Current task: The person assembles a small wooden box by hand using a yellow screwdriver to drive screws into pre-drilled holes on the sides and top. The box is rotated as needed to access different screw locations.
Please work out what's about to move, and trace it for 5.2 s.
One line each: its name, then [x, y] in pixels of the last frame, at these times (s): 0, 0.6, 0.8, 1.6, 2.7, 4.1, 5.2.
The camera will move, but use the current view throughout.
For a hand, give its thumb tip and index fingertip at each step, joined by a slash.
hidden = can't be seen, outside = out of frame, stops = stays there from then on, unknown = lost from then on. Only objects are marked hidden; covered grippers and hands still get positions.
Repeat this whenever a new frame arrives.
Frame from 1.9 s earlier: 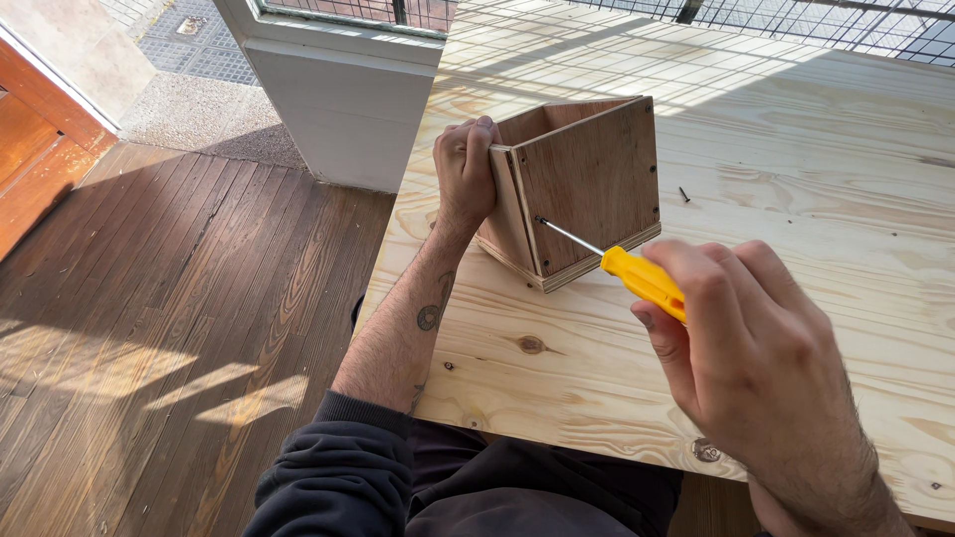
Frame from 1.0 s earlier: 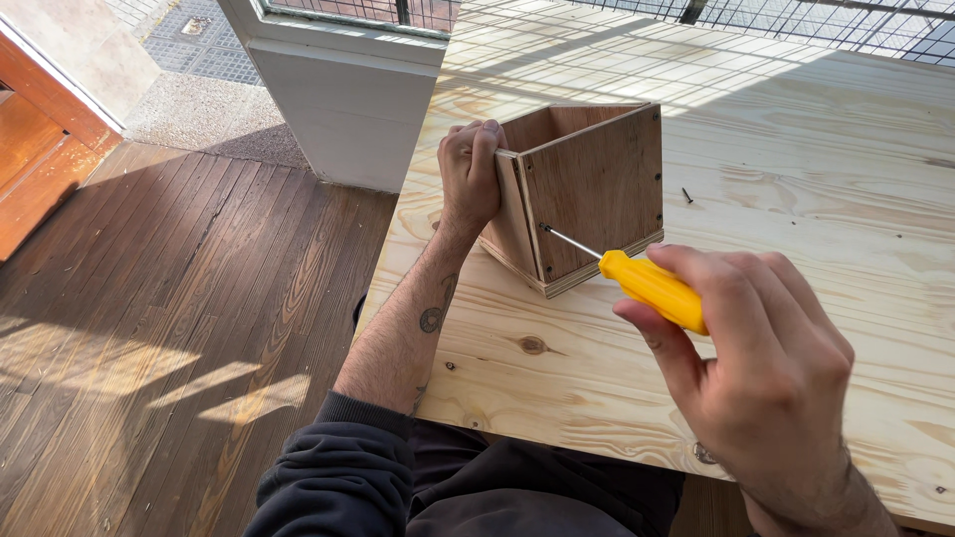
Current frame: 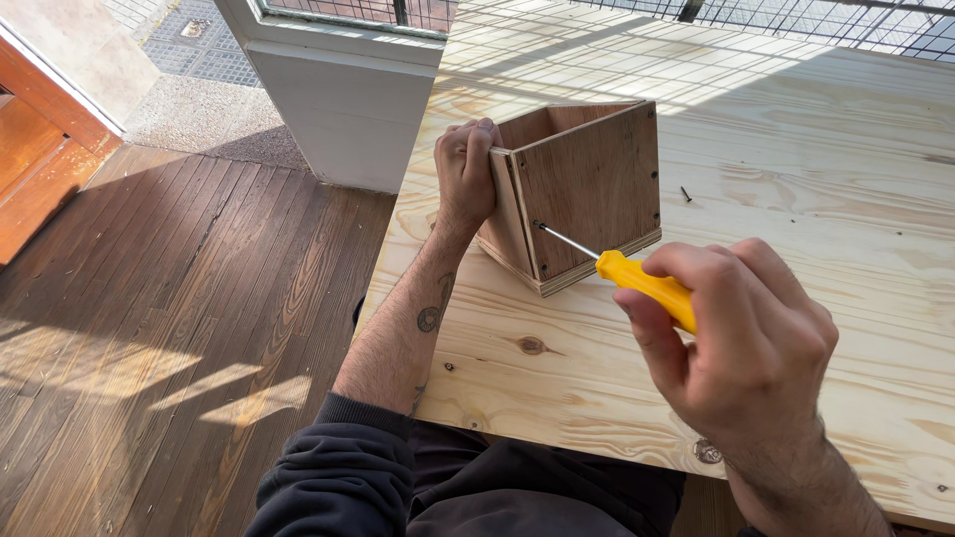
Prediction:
yellow screwdriver: [636, 279] [638, 269] [645, 284] [635, 281] [642, 283] [652, 277] [655, 288]
right hand: [631, 288]/[660, 270] [684, 301]/[672, 274] [669, 308]/[691, 264] [665, 307]/[676, 286] [663, 306]/[680, 260] [697, 278]/[686, 272] [665, 307]/[694, 279]

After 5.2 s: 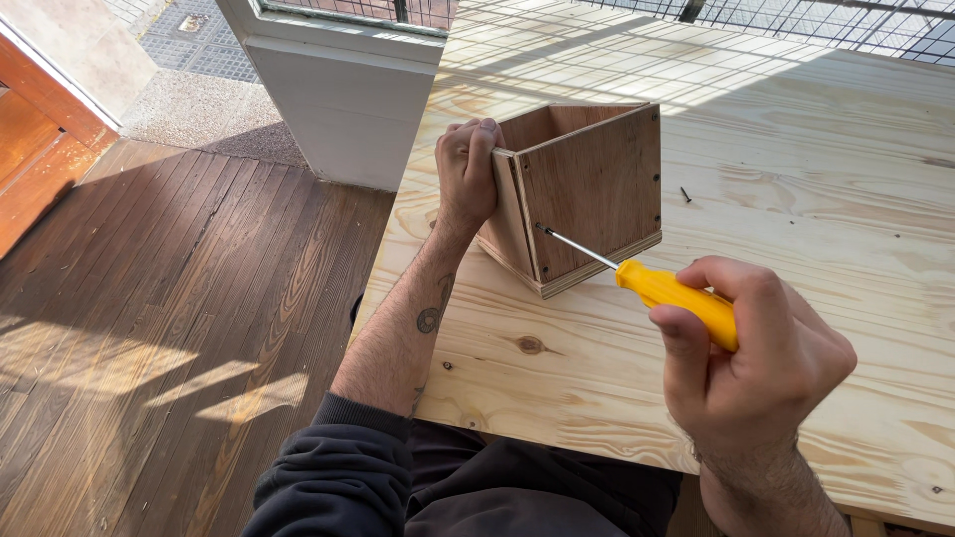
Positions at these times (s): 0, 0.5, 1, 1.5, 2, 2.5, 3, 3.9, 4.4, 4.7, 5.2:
yellow screwdriver: [657, 289] [650, 298] [660, 283] [646, 269] [653, 288] [661, 264] [667, 268] [659, 273] [664, 275] [674, 281] [687, 288]
small black screw: [546, 230] [547, 227] [542, 231] [533, 231] [546, 235] [551, 235] [555, 232] [559, 232] [553, 231] [559, 230] [578, 226]
right hand: [666, 309]/[695, 281] [658, 327]/[675, 290] [655, 284]/[694, 283] [686, 298]/[676, 275] [673, 295]/[697, 261] [679, 275]/[686, 250] [688, 275]/[715, 251] [702, 280]/[701, 274] [686, 295]/[740, 250] [696, 320]/[734, 289] [714, 307]/[755, 301]

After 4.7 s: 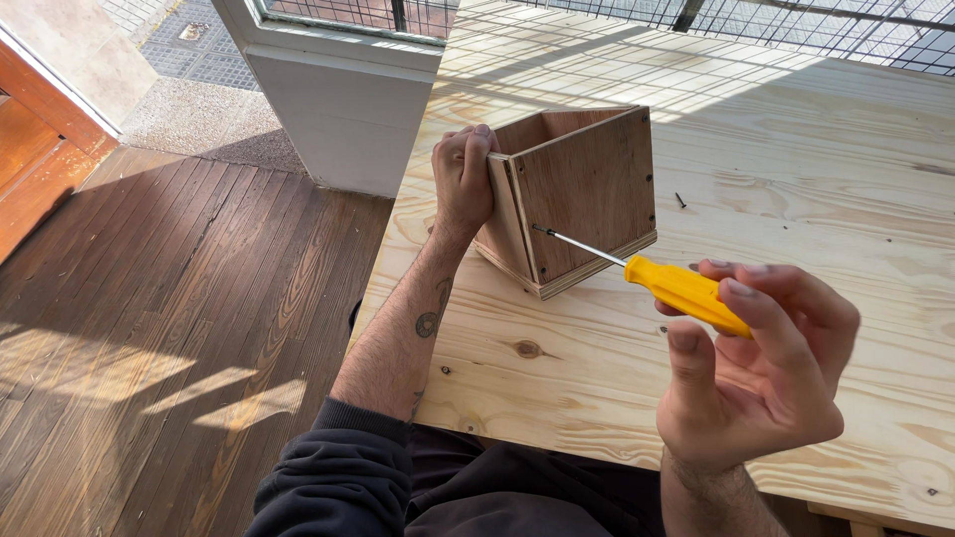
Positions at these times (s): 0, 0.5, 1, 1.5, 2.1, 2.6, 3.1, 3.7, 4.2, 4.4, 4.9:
yellow screwdriver: [666, 283] [679, 290] [685, 295] [789, 326] [583, 244] [732, 196] [735, 197] [713, 195] [759, 146] [798, 101] [723, 114]
small wooden box: [563, 198] [568, 198] [577, 192] [572, 191] [579, 182] [583, 194] [584, 195] [575, 165] [567, 179] [575, 183] [587, 192]
small black screw: [546, 230] [572, 225] [628, 213] [551, 225] [645, 208] [727, 194] [690, 195] stops
small black screw: [543, 268] [543, 268] [556, 267] [553, 266] [557, 269] [560, 271] [561, 270] [579, 234] [573, 207] [603, 211] [632, 217]
left hand: [479, 130]/[482, 171] [478, 129]/[485, 170] [478, 129]/[479, 172] [478, 128]/[484, 171] [478, 128]/[494, 167] [481, 131]/[497, 169] [480, 132]/[496, 170] [453, 149]/[476, 184] [452, 169]/[491, 190] [461, 188]/[502, 189] [490, 206]/[481, 240]
right hand: [687, 321]/[724, 291] [705, 309]/[745, 303] [688, 305]/[741, 287] [758, 305]/[781, 297] [559, 229]/[572, 245] [719, 197]/[730, 200] [721, 202]/[733, 193] [707, 202]/[719, 168] [741, 147]/[768, 97] [792, 96]/[880, 25] [712, 101]/[803, 25]

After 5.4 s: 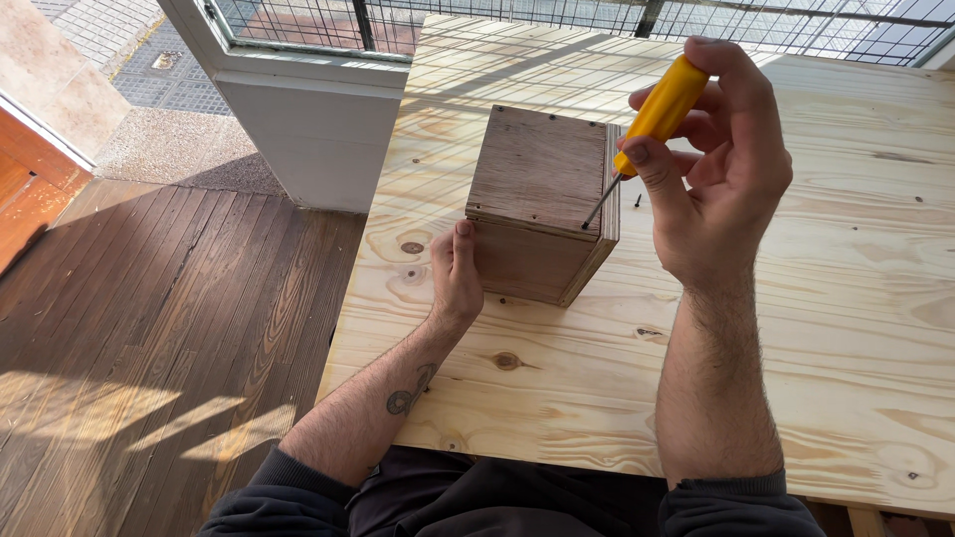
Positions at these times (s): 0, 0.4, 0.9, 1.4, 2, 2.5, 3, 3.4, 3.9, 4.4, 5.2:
yellow screwdriver: [651, 125] [649, 123] [621, 138] [648, 108] [667, 133] [659, 126] [652, 120] [646, 115] [679, 87] [683, 58] [678, 93]
left hand: [459, 223]/[455, 255] [467, 203]/[465, 164] [655, 85]/[705, 103] [706, 120]/[717, 53] [679, 161]/[757, 84] [707, 80]/[712, 71] [713, 42]/[661, 72] [712, 126]/[695, 56] [689, 100]/[747, 27] [654, 78]/[696, 31] [713, 121]/[751, 40]
right hand: [631, 128]/[694, 56] [619, 134]/[675, 71] [606, 257]/[592, 110] [572, 272]/[568, 160] [569, 272]/[575, 169] [572, 270]/[569, 191] [572, 274]/[567, 169] [570, 270]/[559, 171] [573, 271]/[573, 152] [576, 272]/[570, 163] [574, 271]/[572, 166]

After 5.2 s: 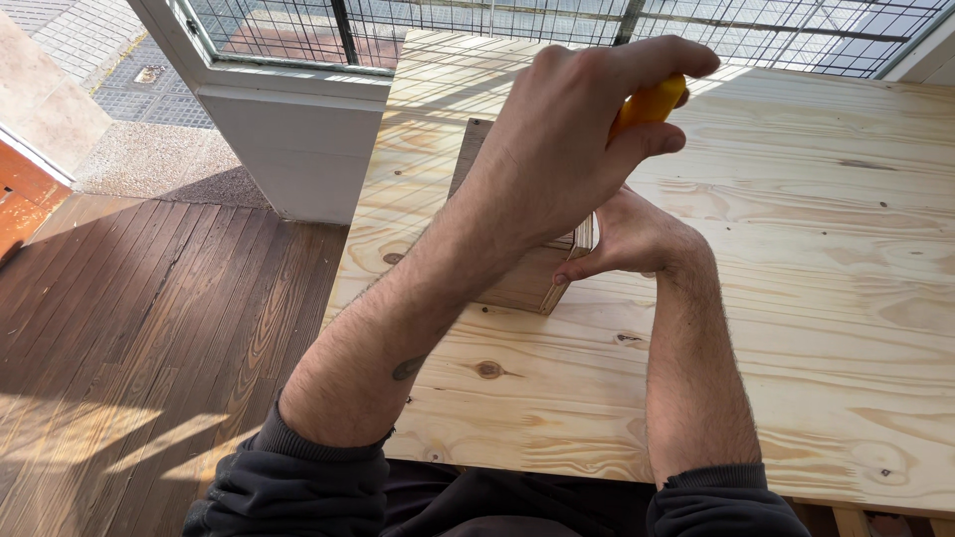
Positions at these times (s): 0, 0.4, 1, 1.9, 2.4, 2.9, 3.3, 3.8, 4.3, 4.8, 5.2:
yellow screwdriver: [642, 110] [639, 81] [661, 91] [630, 108] [636, 94] [636, 99] [639, 79] [641, 91] [637, 88] [645, 91] [628, 103]
left hand: [675, 136]/[706, 62] [613, 102]/[679, 33] [640, 109]/[700, 58] [685, 133]/[666, 23] [694, 130]/outside [680, 122]/[684, 41] [612, 112]/[694, 39] [615, 120]/[703, 45] [625, 112]/[691, 22] [630, 125]/[683, 23] [605, 143]/[644, 64]
right hand: [553, 280]/[550, 178] [556, 281]/[555, 171] [555, 280]/[547, 199] [554, 285]/[549, 177] [553, 284]/[547, 175] [553, 283]/[550, 170] [555, 283]/[553, 171] [555, 281]/[553, 176] [557, 284]/[559, 166] [558, 283]/[555, 184] [556, 287]/[546, 192]

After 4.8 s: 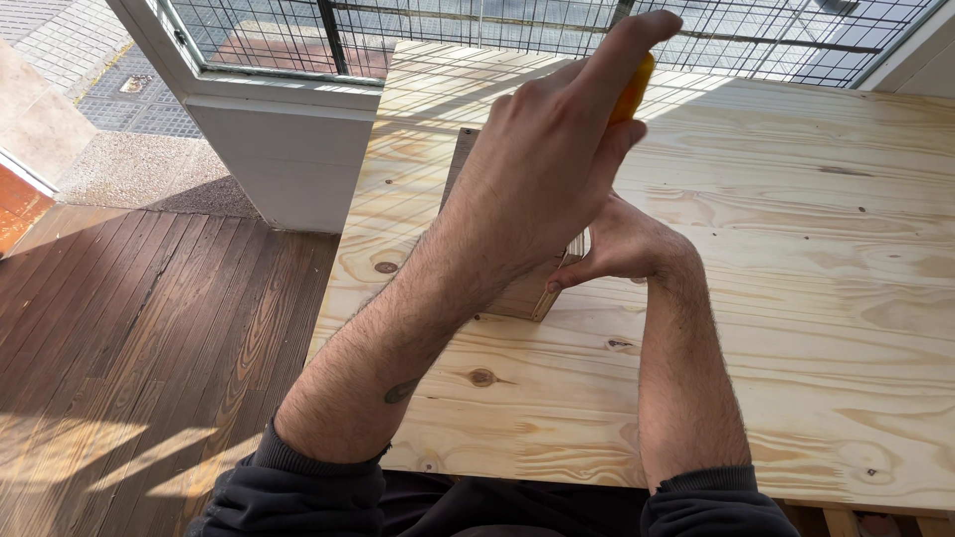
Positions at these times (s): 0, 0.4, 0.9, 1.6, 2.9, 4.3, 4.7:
yellow screwdriver: [628, 100] [612, 111] [559, 138] [431, 183] [620, 160] [651, 151] [660, 164]
small wooden box: [512, 236] [515, 237] [529, 234] [529, 234] [513, 229] [522, 209] [536, 215]
small black screw: hidden hidden [557, 241] [647, 183] [613, 226] [613, 226] hidden
left hand: [614, 133]/[663, 35] [591, 150]/[627, 74] [636, 139]/[554, 87] [511, 152]/[399, 136] [617, 251]/[553, 115] [452, 228]/[490, 98] [452, 169]/[425, 101]
right hand: [548, 288]/[543, 191] [546, 292]/[535, 199] [548, 265]/[562, 234] [658, 185]/[650, 183] [605, 164]/[582, 154] [616, 151]/[611, 138] [620, 171]/[614, 179]

